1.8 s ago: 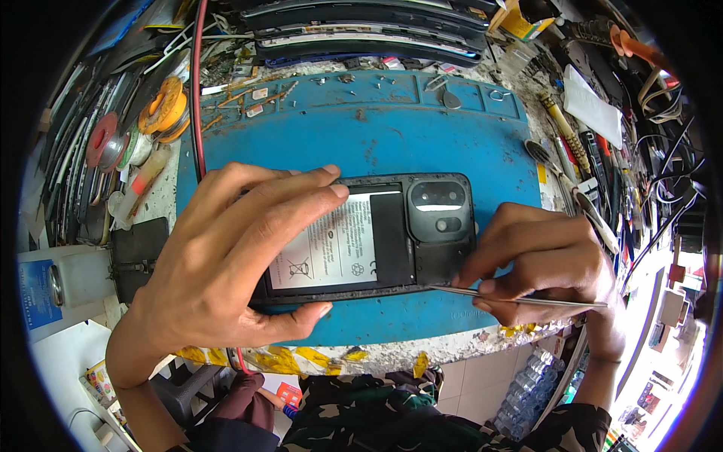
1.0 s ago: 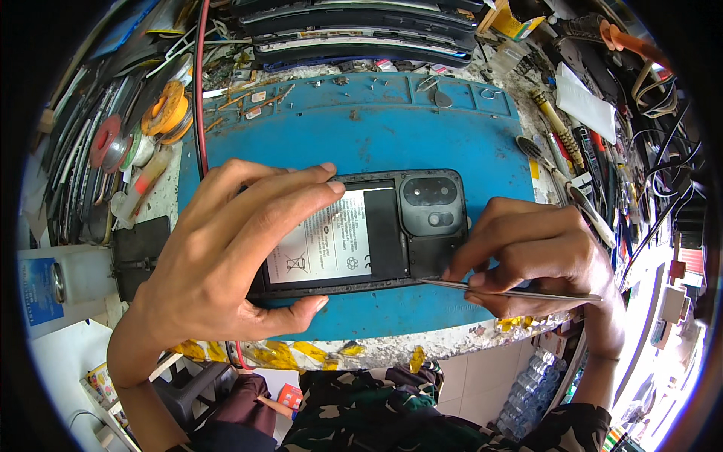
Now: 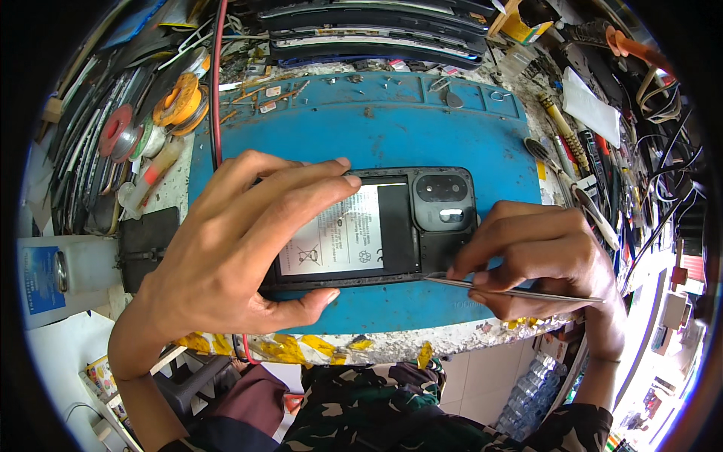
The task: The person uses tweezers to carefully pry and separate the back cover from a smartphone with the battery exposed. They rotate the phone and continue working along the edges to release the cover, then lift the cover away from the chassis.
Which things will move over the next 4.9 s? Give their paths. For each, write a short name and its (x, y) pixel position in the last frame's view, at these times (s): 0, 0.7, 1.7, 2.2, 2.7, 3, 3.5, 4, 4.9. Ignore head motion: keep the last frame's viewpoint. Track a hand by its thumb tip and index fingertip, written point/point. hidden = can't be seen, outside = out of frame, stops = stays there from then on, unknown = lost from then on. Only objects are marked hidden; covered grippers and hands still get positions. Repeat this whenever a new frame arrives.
metal tweezers: (512, 292) (504, 292) (506, 293) (508, 281) (533, 269) (538, 266) (536, 231) (517, 279) (507, 292)
left hand: (325, 287)/(342, 182) (325, 287)/(342, 180) (323, 286)/(340, 181) (320, 289)/(325, 128) (399, 295)/(423, 282) (373, 276)/(373, 277) (334, 384)/(356, 373) (315, 291)/(325, 199) (318, 300)/(330, 201)
right hand: (473, 290)/(499, 287) (468, 292)/(492, 286) (457, 302)/(495, 291) (460, 298)/(483, 285) (477, 301)/(504, 276) (485, 304)/(509, 280) (485, 258)/(486, 217) (475, 300)/(475, 274) (467, 305)/(489, 295)

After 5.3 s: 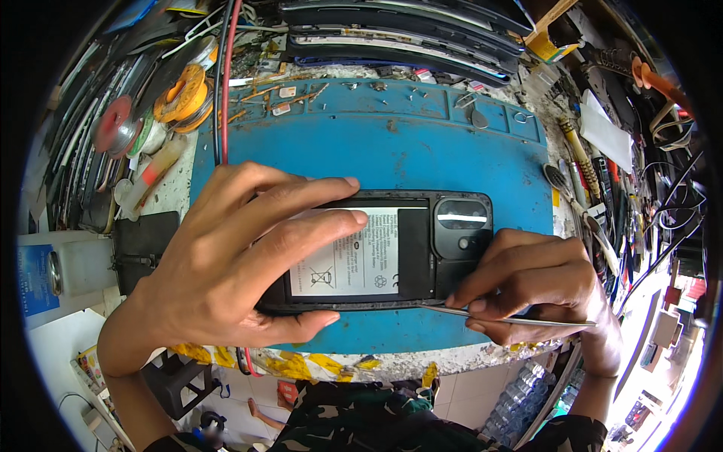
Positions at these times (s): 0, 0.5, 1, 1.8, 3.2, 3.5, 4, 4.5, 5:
left hand: (323, 314)/(346, 219) (325, 314)/(349, 216) (325, 312)/(349, 214) (327, 315)/(345, 222) (314, 305)/(339, 239) (280, 311)/(318, 238) (271, 297)/(321, 247) (266, 291)/(319, 248) (262, 283)/(316, 242)
right hand: (473, 324)/(493, 320) (468, 324)/(486, 319) (472, 321)/(492, 318) (474, 323)/(494, 315) (556, 226)/(554, 206) (466, 282)/(484, 155) (431, 289)/(436, 116) (436, 284)/(443, 112) (423, 280)/(427, 109)

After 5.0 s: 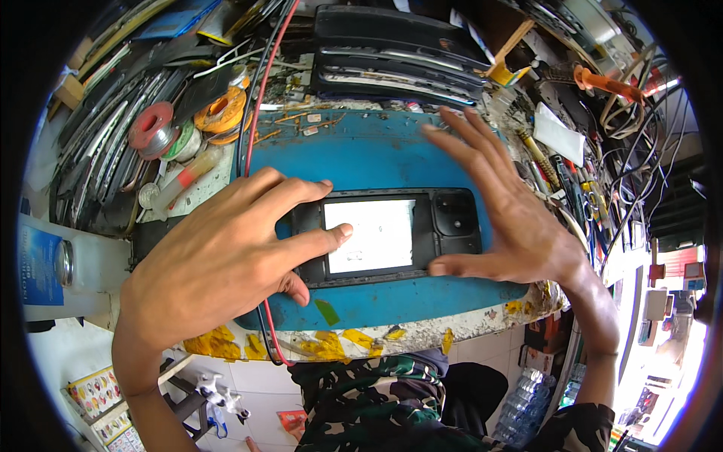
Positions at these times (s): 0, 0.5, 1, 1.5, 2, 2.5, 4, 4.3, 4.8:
left hand: (285, 283)/(339, 238) (286, 283)/(340, 236) (291, 282)/(344, 238) (287, 281)/(338, 237) (295, 279)/(340, 231) (295, 299)/(334, 233) (293, 310)/(332, 224) (296, 315)/(334, 226) (285, 291)/(328, 226)
right hand: (426, 267)/(420, 130) (419, 266)/(401, 131) (411, 265)/(394, 131) (401, 263)/(382, 142) (395, 259)/(367, 146) (371, 273)/(343, 139) (330, 286)/(321, 132) (344, 292)/(338, 128) (384, 285)/(375, 129)

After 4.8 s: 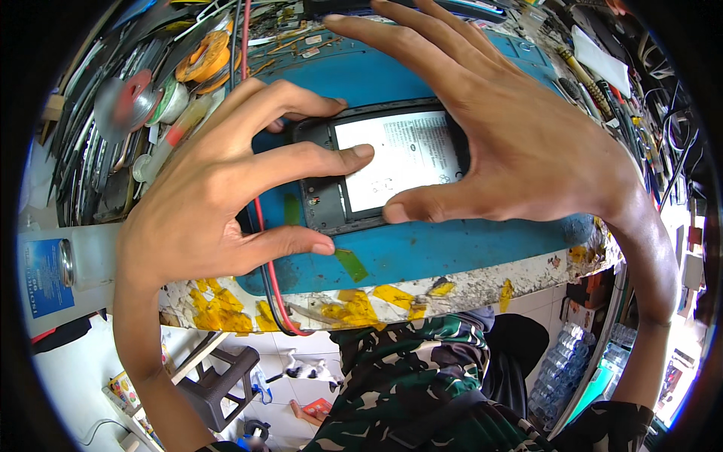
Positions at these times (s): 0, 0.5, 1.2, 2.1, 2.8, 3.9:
left hand: (302, 246)/(345, 159) (306, 250)/(345, 158) (300, 254)/(341, 159) (306, 263)/(360, 169) (307, 262)/(360, 172) (309, 275)/(345, 173)
right hand: (423, 227)/(387, 36) (449, 208)/(407, 25) (427, 213)/(381, 38) (391, 377)/(394, 264) (399, 379)/(421, 265) (456, 341)/(495, 225)

